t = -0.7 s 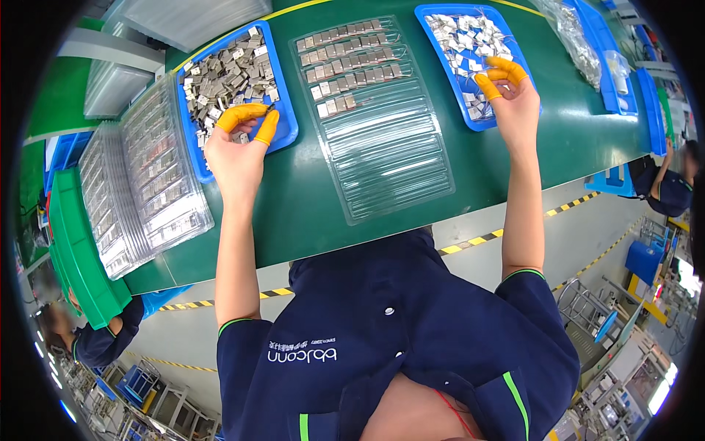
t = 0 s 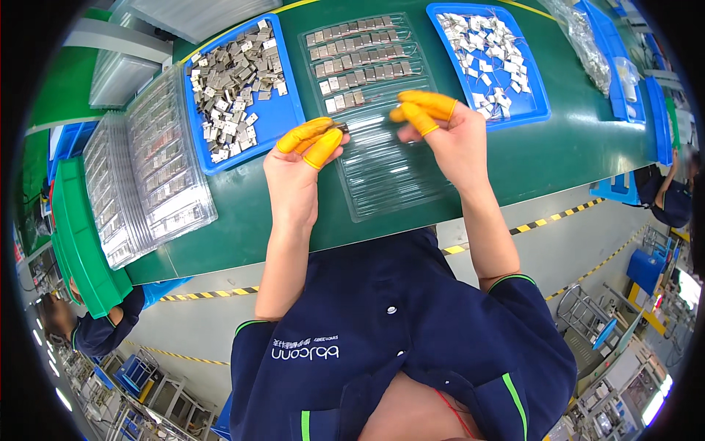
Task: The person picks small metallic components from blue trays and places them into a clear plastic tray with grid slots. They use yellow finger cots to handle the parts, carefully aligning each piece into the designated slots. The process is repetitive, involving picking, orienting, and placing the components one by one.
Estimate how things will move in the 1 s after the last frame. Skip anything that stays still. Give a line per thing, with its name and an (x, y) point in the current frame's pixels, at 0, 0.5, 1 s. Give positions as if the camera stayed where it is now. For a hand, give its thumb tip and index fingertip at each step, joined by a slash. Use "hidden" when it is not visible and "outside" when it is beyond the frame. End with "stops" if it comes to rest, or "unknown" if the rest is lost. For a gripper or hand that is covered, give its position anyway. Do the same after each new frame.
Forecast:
small metal connector shell: (340, 128) (357, 132) (359, 131)
small white wired connector insert: (398, 106) (373, 127) (369, 128)
left hand: (332, 136)/(328, 120) (347, 141)/(344, 124) (349, 144)/(346, 127)
right hand: (406, 114)/(402, 101) (382, 133)/(375, 113) (378, 138)/(378, 123)

